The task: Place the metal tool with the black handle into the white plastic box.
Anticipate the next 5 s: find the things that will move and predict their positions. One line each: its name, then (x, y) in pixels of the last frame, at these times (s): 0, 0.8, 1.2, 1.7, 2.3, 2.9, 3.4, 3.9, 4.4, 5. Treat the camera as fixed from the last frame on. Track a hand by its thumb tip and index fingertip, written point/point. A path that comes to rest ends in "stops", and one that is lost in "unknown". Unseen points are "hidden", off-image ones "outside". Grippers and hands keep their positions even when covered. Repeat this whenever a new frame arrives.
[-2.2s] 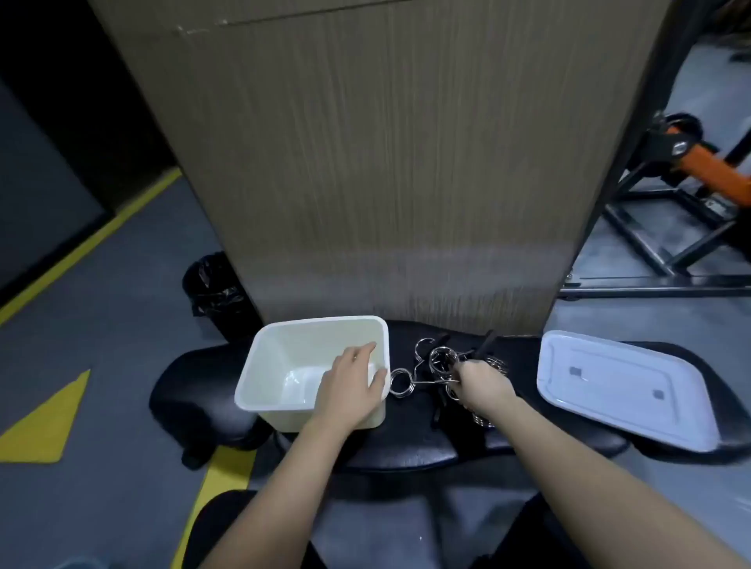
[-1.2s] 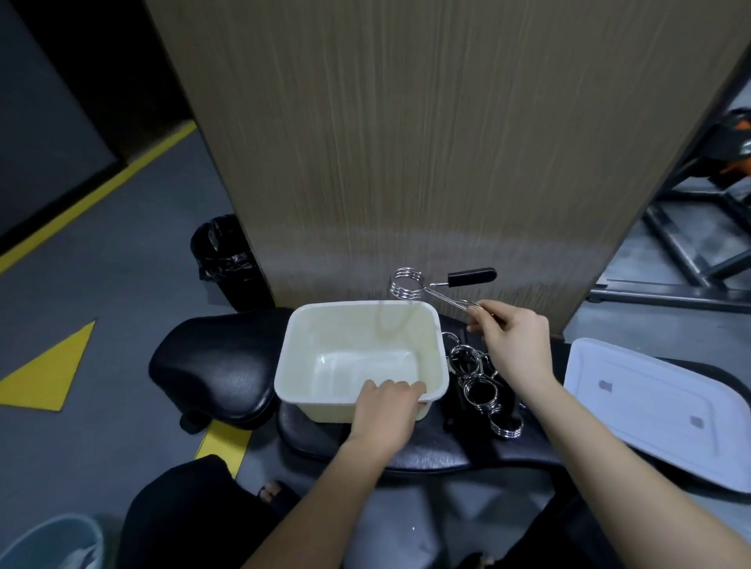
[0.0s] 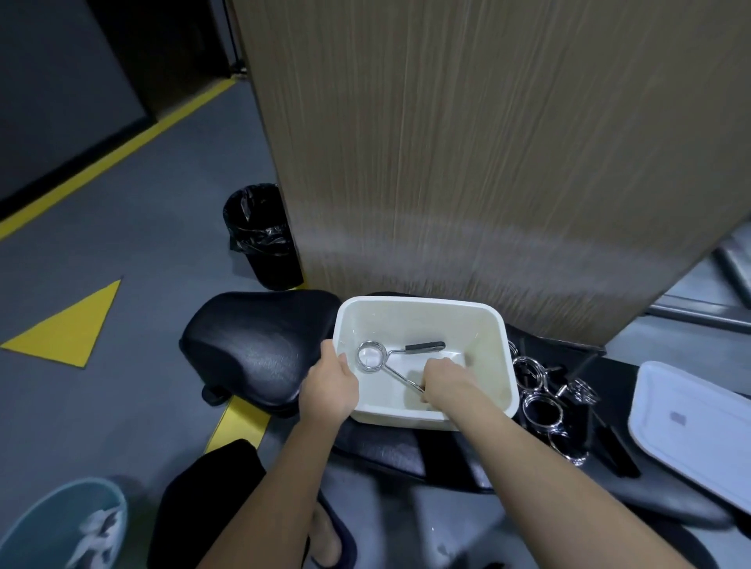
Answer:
spring collar with two black handles: (590, 411) (588, 392) (587, 400) (628, 363) (454, 342) (415, 386) (399, 390) (395, 380) (388, 387) (388, 387)
left hand: (338, 354)/(336, 356) (367, 347)/(343, 333) (387, 352)/(349, 341) (386, 354)/(348, 341) (357, 348)/(329, 326) (357, 346)/(328, 325) (365, 345)/(329, 325) (367, 348)/(331, 327) (364, 346)/(333, 321) (368, 348)/(337, 328)
right hand: (429, 392)/(431, 385) (579, 383)/(602, 391) (590, 414)/(590, 438) (632, 387)/(625, 396) (492, 362)/(485, 362) (423, 370)/(428, 363) (413, 373)/(409, 364) (425, 365)/(426, 362) (446, 341)/(442, 335) (582, 421)/(575, 401)

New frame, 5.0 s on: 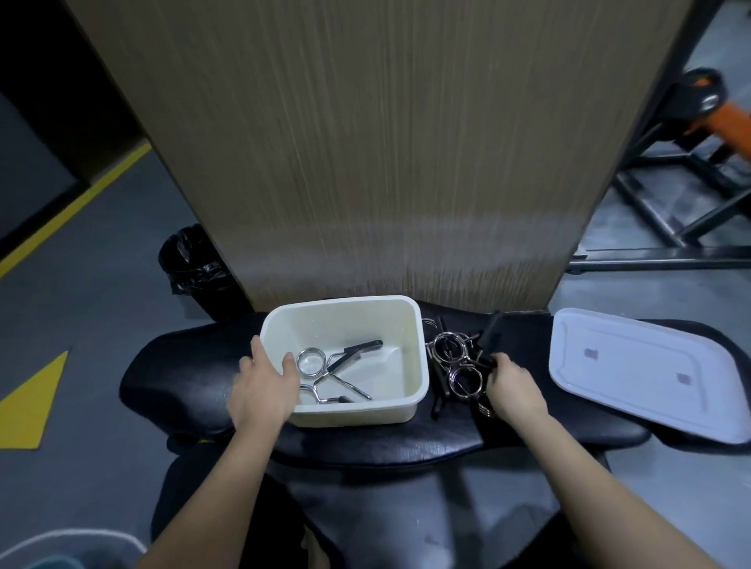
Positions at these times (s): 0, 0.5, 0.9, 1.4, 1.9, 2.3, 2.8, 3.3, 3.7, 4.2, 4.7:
spring collar with two black handles: (469, 355) (474, 348) (463, 289) (356, 319) (319, 347) (332, 362) stops
spring collar with two black handles: hidden hidden hidden hidden (462, 372) (462, 372) (462, 372) (465, 373) (468, 374) (454, 358) (405, 309)
right hand: (499, 376)/(495, 359) (488, 355)/(488, 359) (485, 306)/(473, 310) (379, 318)/(377, 330) (320, 358)/(327, 365) (346, 388)/(347, 397) (353, 380)/(337, 387) (362, 329)/(355, 322) (473, 347)/(478, 321) (447, 325)/(453, 323) (446, 276)/(447, 254)

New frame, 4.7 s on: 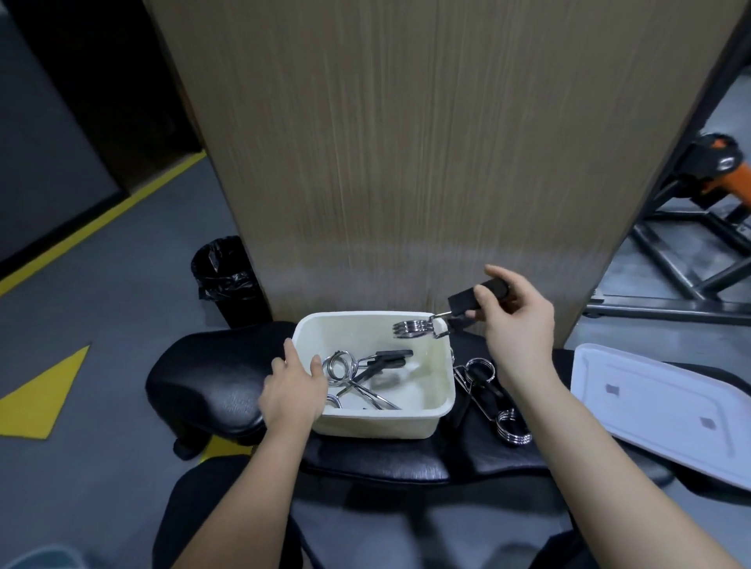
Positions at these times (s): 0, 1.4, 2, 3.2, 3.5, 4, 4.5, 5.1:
spring collar with two black handles: (444, 317) (350, 397) (348, 397) (348, 397) hidden hidden hidden hidden
spring collar with two black handles: hidden hidden hidden (470, 337) (458, 285) (374, 357) (359, 376) (363, 389)
left hand: (311, 355)/(285, 341) (306, 363)/(277, 343) (306, 371)/(276, 347) (306, 357)/(286, 343) stops
right hand: (483, 290)/(485, 270) (358, 419)/(364, 403) (374, 373)/(370, 374) (504, 358)/(503, 355) (492, 317)/(488, 307) (407, 347)/(398, 336) (375, 367)/(364, 357) (400, 362)/(403, 368)

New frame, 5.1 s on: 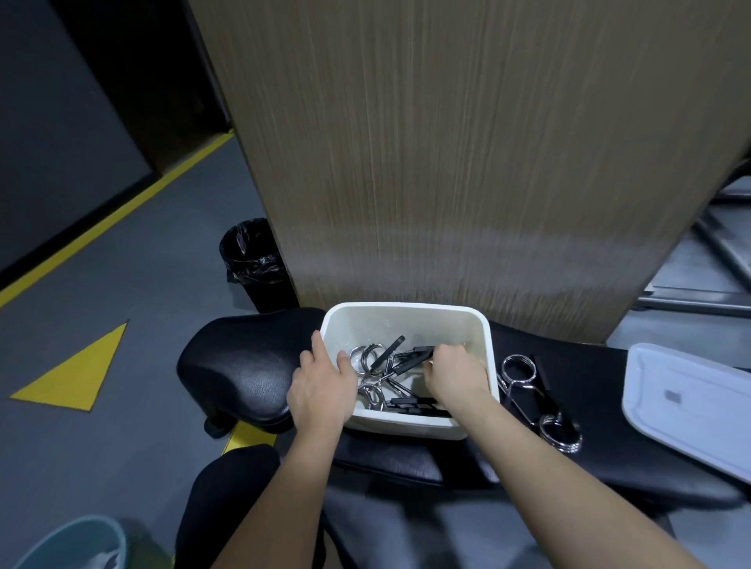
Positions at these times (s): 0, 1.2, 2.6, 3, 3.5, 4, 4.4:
spring collar with two black handles: (520, 386) (531, 321) (410, 363) (435, 369) stops
left hand: (338, 351)/(314, 332) (343, 347)/(312, 328) (370, 342)/(389, 339) (412, 354)/(417, 355) (409, 340)/(415, 331) (418, 336)/(414, 337) (421, 338)/(420, 328)
right hand: (437, 358)/(439, 363) (568, 347)/(553, 358) (491, 352)/(476, 366) (494, 355)/(484, 370) stops

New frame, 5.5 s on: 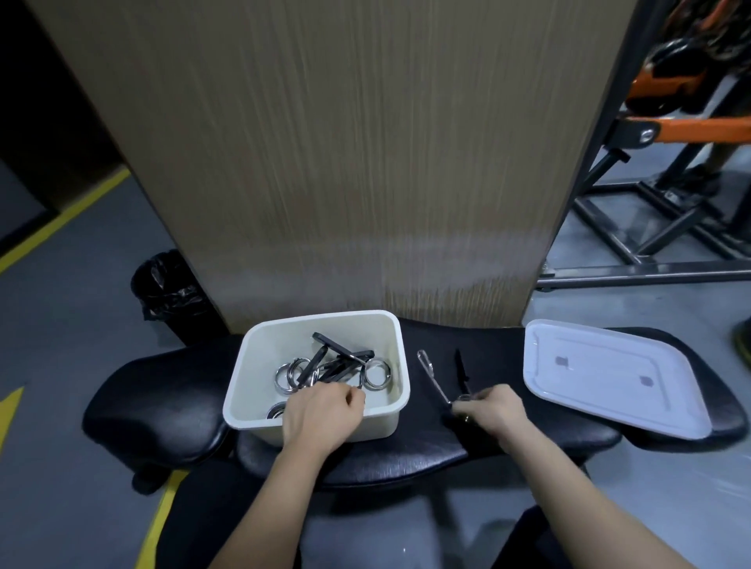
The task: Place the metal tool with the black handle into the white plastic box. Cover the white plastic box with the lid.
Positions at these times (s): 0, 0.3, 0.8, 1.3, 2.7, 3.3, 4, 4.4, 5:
white plastic lid: (614, 378) (614, 378) (614, 378) (614, 378) (614, 378) (614, 378) (604, 375) (549, 392) (503, 316)
spring collar with one black handle: (454, 393) (465, 323) (365, 354) (312, 358) (346, 389) stops
left hand: (351, 387)/(342, 403) (354, 386)/(347, 394) (315, 374)/(323, 342) (273, 395)/(272, 390) (321, 382)/(305, 360) (295, 402)/(294, 392) (414, 399)/(403, 361) (408, 406)/(395, 360) (436, 398)/(392, 346)
right hand: (449, 413)/(467, 421) (449, 342)/(452, 349) (391, 387)/(379, 352) (387, 344)/(413, 320) (395, 352)/(393, 346) (393, 354)/(391, 366) (542, 441)/(549, 420) (513, 475)/(502, 438) (510, 361)/(501, 348)

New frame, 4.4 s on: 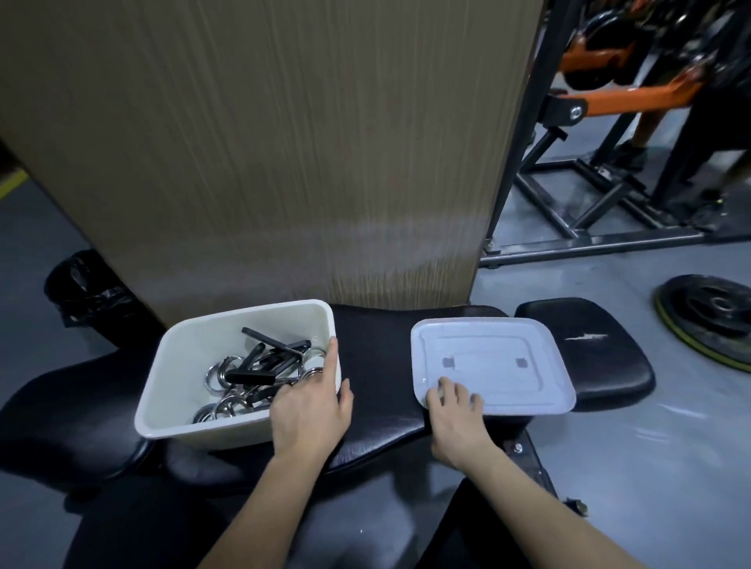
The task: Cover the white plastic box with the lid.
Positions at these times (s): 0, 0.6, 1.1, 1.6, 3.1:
white plastic lid: (490, 365) (436, 303) (338, 247) (270, 298) (234, 361)
left hand: (343, 395)/(328, 349) (367, 384)/(323, 335) (210, 321)/(207, 313) (184, 320)/(192, 323) (164, 353)/(152, 325)
right hand: (452, 449)/(443, 414) (435, 341)/(426, 328) (391, 284)/(404, 293) (359, 325)/(361, 306) (316, 336)/(324, 300)

